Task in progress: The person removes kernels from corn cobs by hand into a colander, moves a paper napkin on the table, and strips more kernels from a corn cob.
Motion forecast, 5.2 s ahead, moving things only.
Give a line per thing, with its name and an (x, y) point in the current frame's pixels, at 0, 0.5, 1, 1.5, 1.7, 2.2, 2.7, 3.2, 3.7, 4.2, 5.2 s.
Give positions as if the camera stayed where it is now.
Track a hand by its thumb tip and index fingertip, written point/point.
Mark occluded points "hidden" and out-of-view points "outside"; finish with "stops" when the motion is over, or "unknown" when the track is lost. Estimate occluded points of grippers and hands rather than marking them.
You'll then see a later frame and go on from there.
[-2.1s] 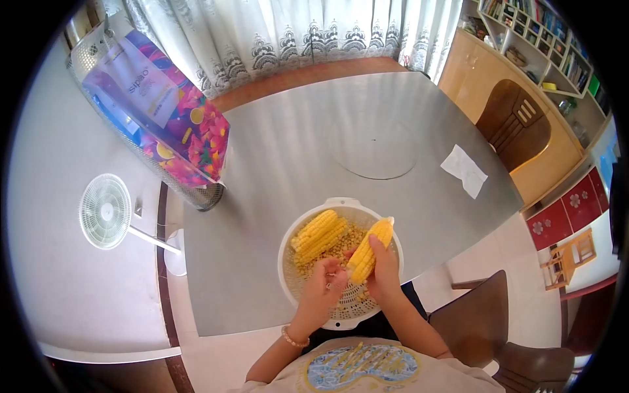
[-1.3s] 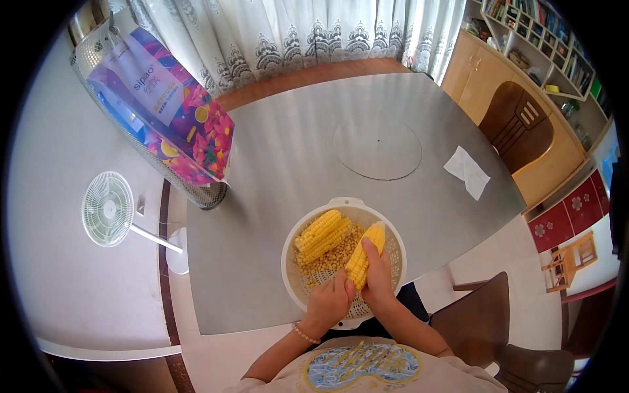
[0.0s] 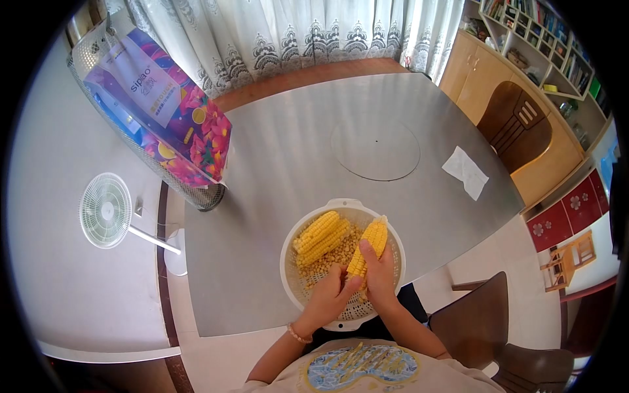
yellow corn cob: (368, 252) (365, 257) (366, 253) (368, 249) (368, 250) (365, 255) (375, 249) (342, 261) (328, 257) (310, 257) (319, 264)
left hand: (357, 277)/(350, 274) (349, 276)/(345, 279) (347, 270)/(345, 274) (361, 280)/(344, 262) (358, 279)/(345, 266) (343, 270)/(340, 266) (340, 270)/(343, 269) (333, 254)/(343, 244) (311, 248)/(331, 242) (288, 248)/(310, 236) (299, 249)/(323, 250)
right hand: (365, 243)/(368, 234) (366, 242)/(365, 239) (367, 239)/(366, 235) (368, 238)/(368, 234) (368, 240)/(369, 234) (368, 243)/(366, 237) (380, 235)/(375, 231) (355, 245)/(337, 247) (348, 263)/(341, 244) (342, 275)/(342, 274) (334, 286)/(337, 269)

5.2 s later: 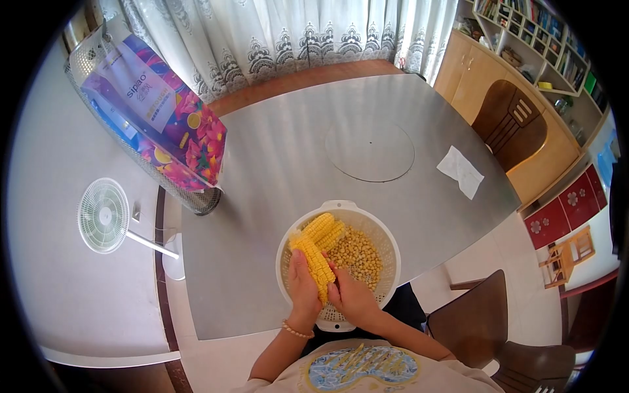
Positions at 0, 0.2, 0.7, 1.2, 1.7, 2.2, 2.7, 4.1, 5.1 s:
yellow corn cob: (313, 265) (312, 268) (307, 262) (311, 266) (312, 268) (306, 269) (293, 257) (304, 267) (305, 260)
left hand: (293, 250)/(318, 251) (292, 252)/(314, 252) (290, 249)/(305, 244) (288, 251)/(310, 247) (301, 251)/(310, 248) (288, 254)/(303, 249) (269, 250)/(287, 239) (287, 254)/(299, 250) (283, 252)/(300, 247)
right hand: (329, 286)/(332, 270) (336, 280)/(336, 271) (327, 286)/(329, 271) (340, 274)/(327, 273) (328, 289)/(333, 275) (338, 278)/(333, 274) (327, 275)/(327, 260) (333, 281)/(327, 275) (329, 275)/(328, 266)

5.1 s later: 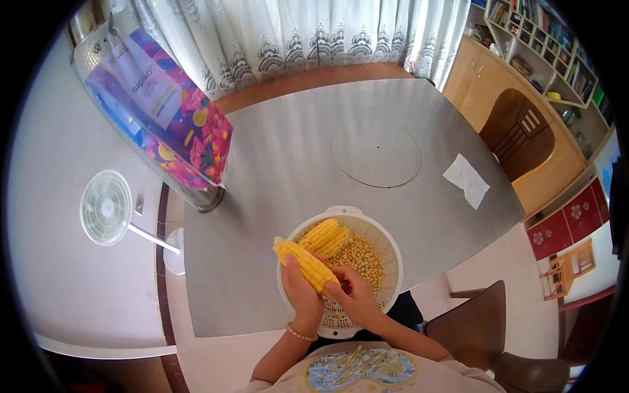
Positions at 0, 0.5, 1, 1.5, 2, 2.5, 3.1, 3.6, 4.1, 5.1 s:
yellow corn cob: (307, 265) (307, 268) (315, 268) (337, 282) (335, 292) (324, 299) (324, 297) (324, 296) (327, 297) (320, 298)
left hand: (286, 256)/(303, 252) (289, 255)/(309, 252) (291, 256)/(304, 249) (299, 283)/(312, 266) (350, 309)/(330, 286) (338, 312)/(321, 296) (338, 312)/(323, 298) (339, 312)/(322, 295) (341, 313)/(327, 298) (325, 302)/(329, 297)
right hand: (331, 282)/(330, 272) (350, 275)/(340, 272) (350, 269)/(341, 260) (374, 248)/(356, 250) (354, 266)/(342, 266) (341, 276)/(327, 272) (343, 276)/(330, 271) (340, 274)/(328, 268) (341, 281)/(332, 272) (348, 275)/(333, 266)

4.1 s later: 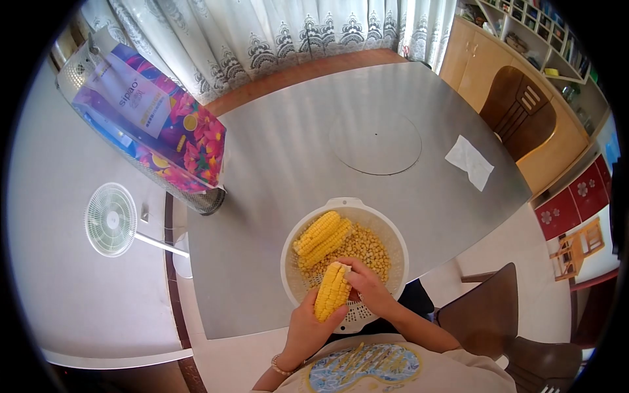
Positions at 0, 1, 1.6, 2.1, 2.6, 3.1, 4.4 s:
yellow corn cob: (331, 292) (323, 294) (330, 290) (330, 291) (328, 290) (321, 265) (310, 265)
left hand: (345, 307)/(331, 293) (328, 298)/(333, 292) (340, 303)/(323, 284) (343, 305)/(322, 285) (320, 300)/(317, 277) (305, 276)/(277, 253) (305, 258)/(312, 254)
right hand: (344, 275)/(335, 266) (350, 268)/(336, 260) (350, 267)/(342, 273) (349, 267)/(340, 272) (348, 276)/(341, 273) (345, 279)/(341, 265) (328, 294)/(331, 275)

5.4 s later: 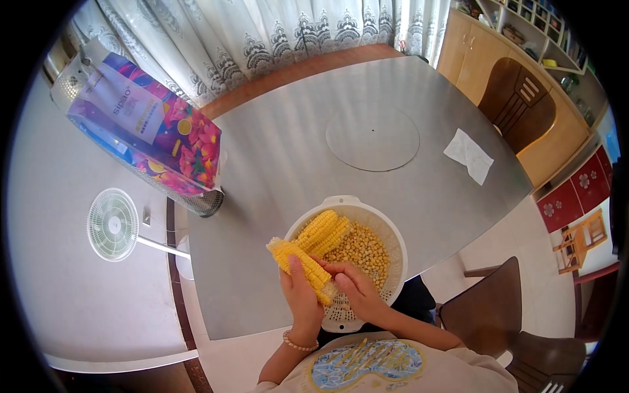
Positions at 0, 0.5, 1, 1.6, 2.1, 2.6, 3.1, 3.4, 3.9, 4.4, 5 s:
left hand: (290, 257)/(302, 254) (303, 253)/(299, 246) (313, 255)/(293, 244) (306, 251)/(289, 242) (316, 252)/(293, 240) (302, 251)/(288, 242) (302, 253)/(296, 243) (287, 254)/(292, 243) (287, 253)/(290, 246) (298, 255)/(292, 246) (293, 253)/(288, 244)
right hand: (331, 283)/(331, 263) (324, 302)/(331, 260) (332, 303)/(329, 264) (325, 300)/(325, 277) (327, 300)/(332, 273) (322, 301)/(320, 277) (331, 297)/(329, 286) (332, 289)/(324, 286) (329, 290)/(330, 267) (329, 303)/(322, 272) (335, 293)/(325, 267)

